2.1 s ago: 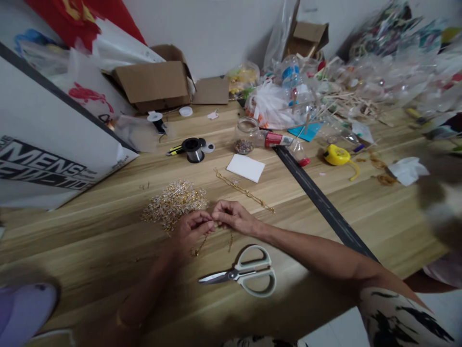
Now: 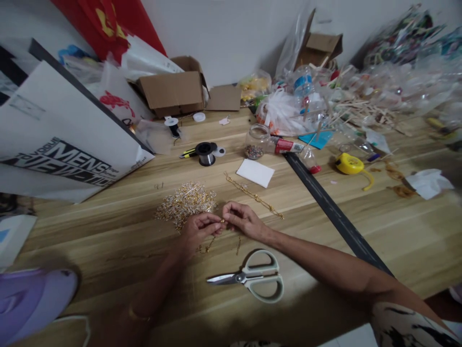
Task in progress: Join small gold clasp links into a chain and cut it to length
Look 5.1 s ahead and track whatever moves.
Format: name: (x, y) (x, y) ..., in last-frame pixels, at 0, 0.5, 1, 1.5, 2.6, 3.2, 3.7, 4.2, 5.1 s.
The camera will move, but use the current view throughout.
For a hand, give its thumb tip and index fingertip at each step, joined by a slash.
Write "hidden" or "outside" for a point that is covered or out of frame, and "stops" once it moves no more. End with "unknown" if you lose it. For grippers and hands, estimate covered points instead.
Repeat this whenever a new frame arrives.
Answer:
left hand: (224, 226)/(223, 223) (222, 224)/(219, 225) (221, 224)/(221, 225) (216, 221)/(223, 224) (226, 224)/(222, 226) (225, 226)/(220, 225) stops

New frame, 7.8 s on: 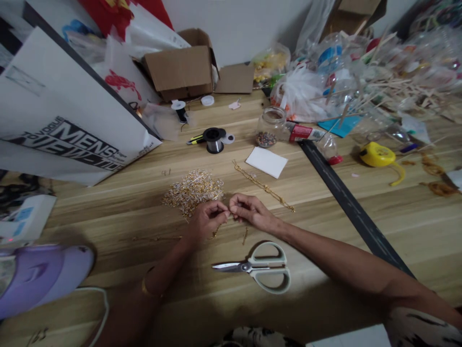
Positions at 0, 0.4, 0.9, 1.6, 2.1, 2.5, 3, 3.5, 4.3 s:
right hand: (230, 209)/(234, 212) (230, 206)/(234, 210) (230, 207)/(229, 207) (231, 204)/(233, 207) (232, 203)/(234, 206) (231, 204)/(235, 209) (231, 205)/(234, 209) (231, 206)/(234, 210) (232, 202)/(229, 202)

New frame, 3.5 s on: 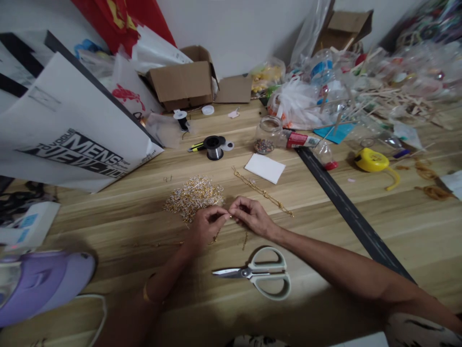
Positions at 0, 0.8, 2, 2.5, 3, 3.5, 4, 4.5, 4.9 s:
gold link chain with bead end: (220, 228) (220, 226) (219, 231) (220, 228) (219, 229) (218, 231) (217, 231) (217, 233) (215, 236)
left hand: (229, 216)/(229, 220) (227, 214)/(225, 217) (235, 222)/(228, 208) (232, 217)/(228, 217) (230, 217)/(227, 219) (233, 224)/(227, 219) (231, 221)/(227, 222) (229, 225)/(227, 225) (228, 225)/(225, 227)
right hand: (230, 211)/(234, 215) (232, 207)/(229, 208) (230, 214)/(234, 216) (231, 214)/(233, 216) (230, 214)/(233, 217) (229, 216)/(233, 219) (227, 218)/(232, 220) (228, 219)/(234, 222) (243, 250)/(241, 251)

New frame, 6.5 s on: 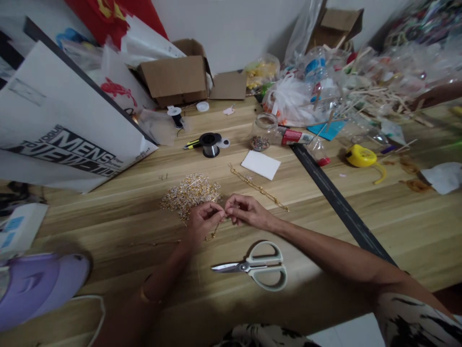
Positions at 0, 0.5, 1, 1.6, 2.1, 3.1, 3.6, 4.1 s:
right hand: (227, 212)/(227, 212) (226, 214)/(228, 214) (227, 217)/(227, 214) (227, 218)/(229, 217) (230, 223)/(225, 220) (229, 219)/(225, 219) stops

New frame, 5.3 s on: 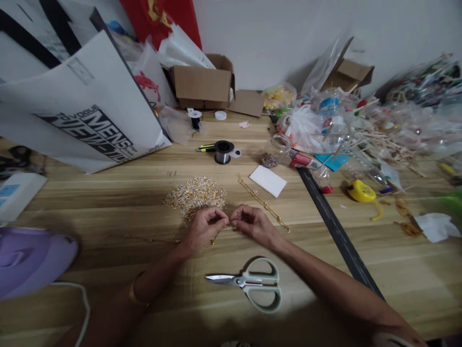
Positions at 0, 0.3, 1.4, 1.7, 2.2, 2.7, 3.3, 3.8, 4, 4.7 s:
gold link chain with bead end: (219, 232) (219, 231) (224, 226) (225, 225) (221, 230) (219, 233) stops

